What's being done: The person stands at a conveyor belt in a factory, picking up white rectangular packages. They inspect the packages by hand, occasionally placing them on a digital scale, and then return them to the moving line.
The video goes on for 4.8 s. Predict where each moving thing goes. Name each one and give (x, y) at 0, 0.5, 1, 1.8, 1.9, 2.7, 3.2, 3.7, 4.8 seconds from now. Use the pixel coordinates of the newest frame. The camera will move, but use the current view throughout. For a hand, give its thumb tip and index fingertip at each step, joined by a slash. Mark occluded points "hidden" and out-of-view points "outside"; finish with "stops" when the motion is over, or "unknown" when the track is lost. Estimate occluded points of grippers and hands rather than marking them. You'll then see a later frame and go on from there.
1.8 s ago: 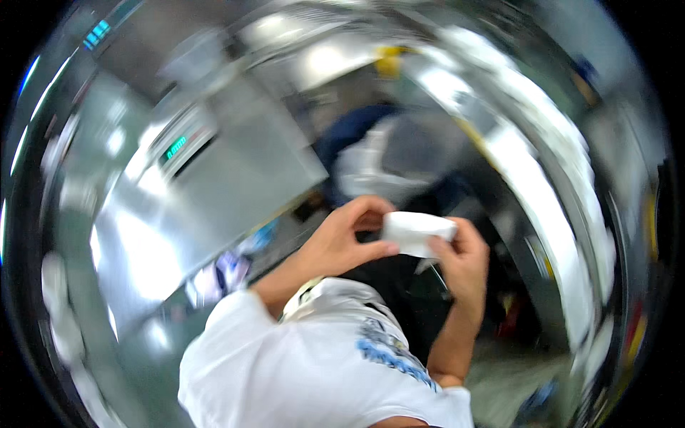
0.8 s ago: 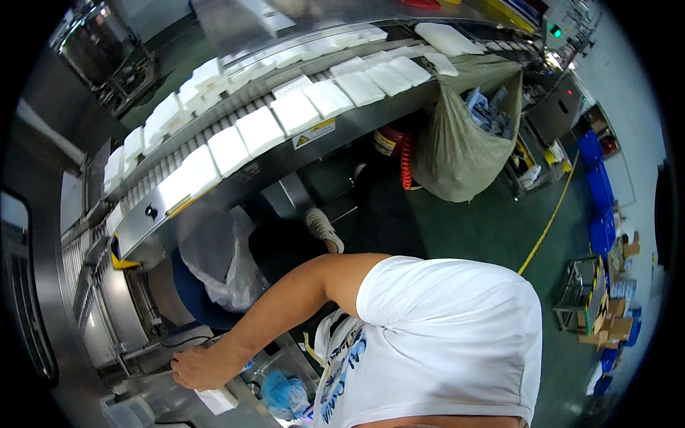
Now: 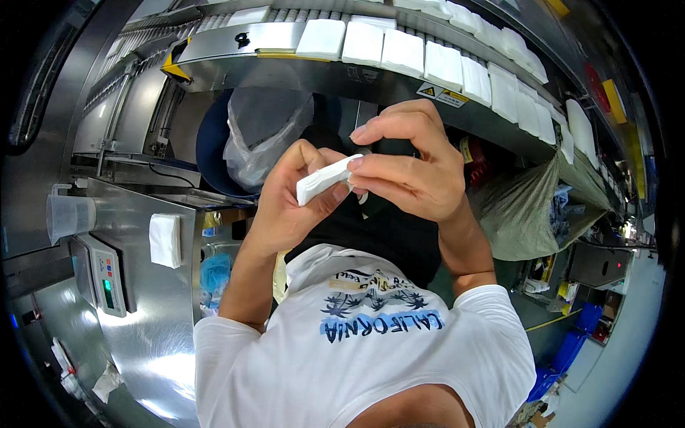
white folded wipe stack: (165, 240) (165, 240) (165, 240) (165, 240) (165, 240) (204, 170) (306, 138) (345, 143) (88, 299)
thin white folded wipe stack: (327, 179) (305, 192) (136, 344) (134, 349) stops
single white folded wipe: hidden (320, 222) (176, 268) (161, 242) (161, 242) hidden hidden hidden hidden
left hand: (345, 187)/(322, 178) (290, 217)/(327, 179) (129, 340)/(131, 329) (149, 280)/(137, 278) (162, 271)/(147, 266) (191, 194)/(174, 176) (286, 152)/(289, 132) (335, 156)/(328, 131) (84, 308)/(87, 303)
right hand: (359, 184)/(357, 162) (343, 212)/(338, 199) (175, 233)/(169, 222) (167, 220)/(161, 210) (165, 213)/(158, 202) (209, 150)/(213, 139) (334, 115)/(331, 117) (367, 131)/(371, 124) (309, 169)/(308, 176)

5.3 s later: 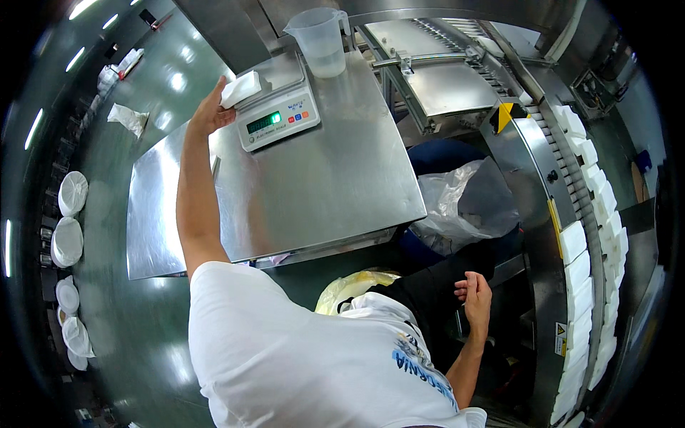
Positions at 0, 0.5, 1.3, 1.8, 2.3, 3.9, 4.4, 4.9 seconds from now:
white folded wipe stack: (241, 89) (241, 89) (435, 157) (542, 302) (538, 287) (571, 228) hidden hidden
white folded wipe stack: hidden hidden hidden hidden hidden hidden (606, 251) (529, 239)
left hand: (225, 77)/(233, 93) (227, 75)/(236, 95) (432, 144)/(434, 130) (551, 304)/(551, 292) (551, 289)/(548, 277) (487, 276)/(494, 266) (501, 265)/(507, 254) (522, 225)/(524, 220)
right hand: (473, 273)/(465, 275) (473, 275)/(465, 277) (524, 245)/(499, 222) (549, 318)/(543, 313) (541, 304)/(544, 297) (581, 234)/(577, 255) (610, 246)/(602, 259) (538, 242)/(543, 248)

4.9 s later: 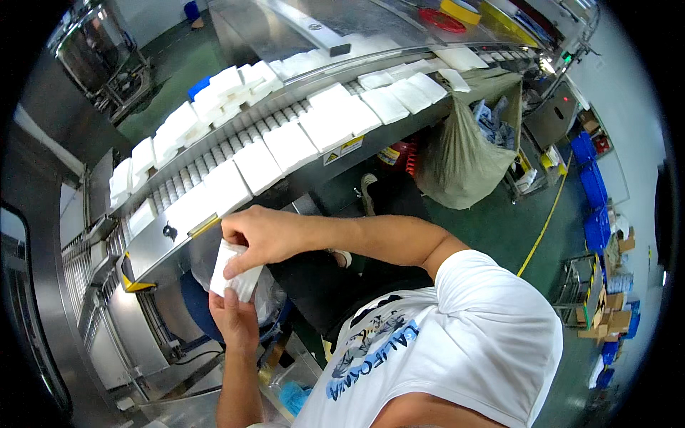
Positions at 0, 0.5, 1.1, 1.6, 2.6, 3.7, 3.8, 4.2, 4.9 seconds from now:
white folded wipe stack: (236, 272) (252, 270) (250, 278) (254, 276) (250, 278) hidden hidden hidden hidden
left hand: (224, 292)/(222, 264) (244, 283)/(237, 269) (244, 288)/(238, 274) (247, 286)/(241, 271) (242, 282)/(236, 273) (259, 288)/(256, 282) (263, 289)/(266, 295) (291, 308)/(291, 326) (308, 313)/(304, 328)
right hand: (233, 277)/(240, 248) (245, 117)/(266, 115) (273, 102)/(288, 99) (263, 104)/(279, 98) (261, 276)/(254, 261) (319, 100)/(328, 94) (328, 138)/(330, 131) (367, 204)/(371, 202) (375, 194)/(377, 191)

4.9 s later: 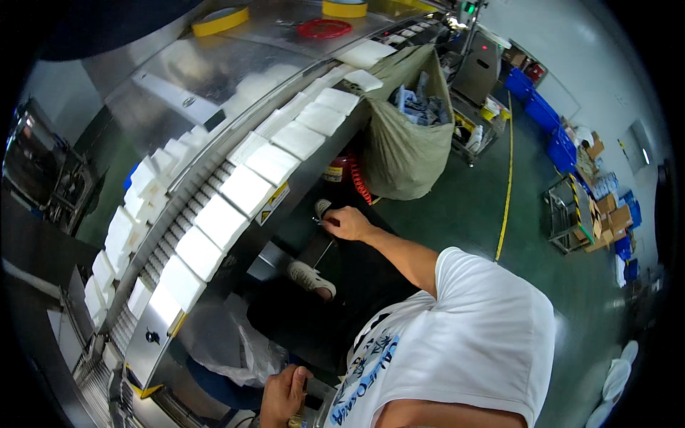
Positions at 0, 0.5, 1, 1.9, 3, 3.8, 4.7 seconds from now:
white folded wipe stack: hidden hidden hidden hidden hidden (312, 83) (296, 318)
left hand: (303, 365)/(307, 377) (316, 371)/(310, 373) (321, 372)/(312, 371) (303, 371)/(293, 373) (292, 365)/(280, 368) (296, 354)/(284, 347) (296, 331)/(283, 325)
right hand: (325, 224)/(327, 220) (329, 221)/(329, 218) (287, 261)/(285, 255) (311, 78)/(297, 62) (292, 82)/(280, 71) (327, 74)/(313, 75) (323, 307)/(301, 292)

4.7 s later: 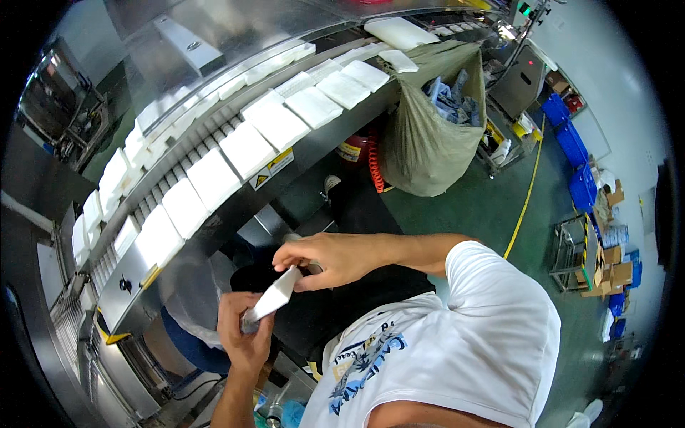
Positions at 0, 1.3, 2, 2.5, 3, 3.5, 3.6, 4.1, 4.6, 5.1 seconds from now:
white folded wipe stack: (273, 296) (271, 295) (225, 300) (145, 260) (141, 264) stops
left hand: (270, 310)/(256, 301) (264, 304)/(251, 291) (205, 307)/(194, 295) (136, 250)/(133, 244) (134, 252)/(130, 245) (125, 298)/(113, 288) (158, 322)/(149, 314) (217, 334)/(209, 323) (222, 334)/(214, 319) (273, 317)/(261, 283)
right hand: (303, 292)/(283, 270) (283, 295)/(275, 279) (270, 308)/(253, 282) (311, 286)/(297, 272) (326, 229)/(312, 218) (300, 64)/(276, 28) (300, 59)/(271, 29) (303, 58)/(264, 39) (295, 38)/(279, 22) (312, 142)/(292, 130)

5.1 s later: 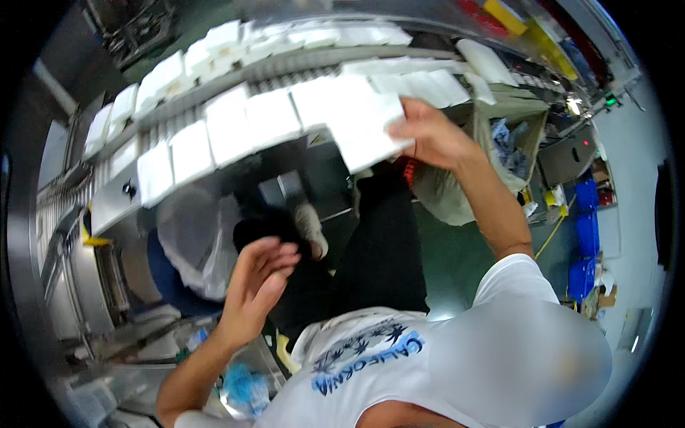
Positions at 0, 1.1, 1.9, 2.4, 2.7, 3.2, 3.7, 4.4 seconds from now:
white folded wipe stack: (369, 131) (280, 263) (278, 271) (274, 270) (278, 277) stops
left hand: (282, 281)/(279, 242) (263, 262)/(258, 260) (274, 273)/(261, 260) (271, 272)/(258, 263) (276, 278)/(262, 267) stops
right hand: (390, 124)/(370, 104) (288, 262)/(290, 257) (286, 271)/(282, 263) (284, 277)/(280, 261) (306, 279)/(294, 258) (349, 213)/(351, 213) stops

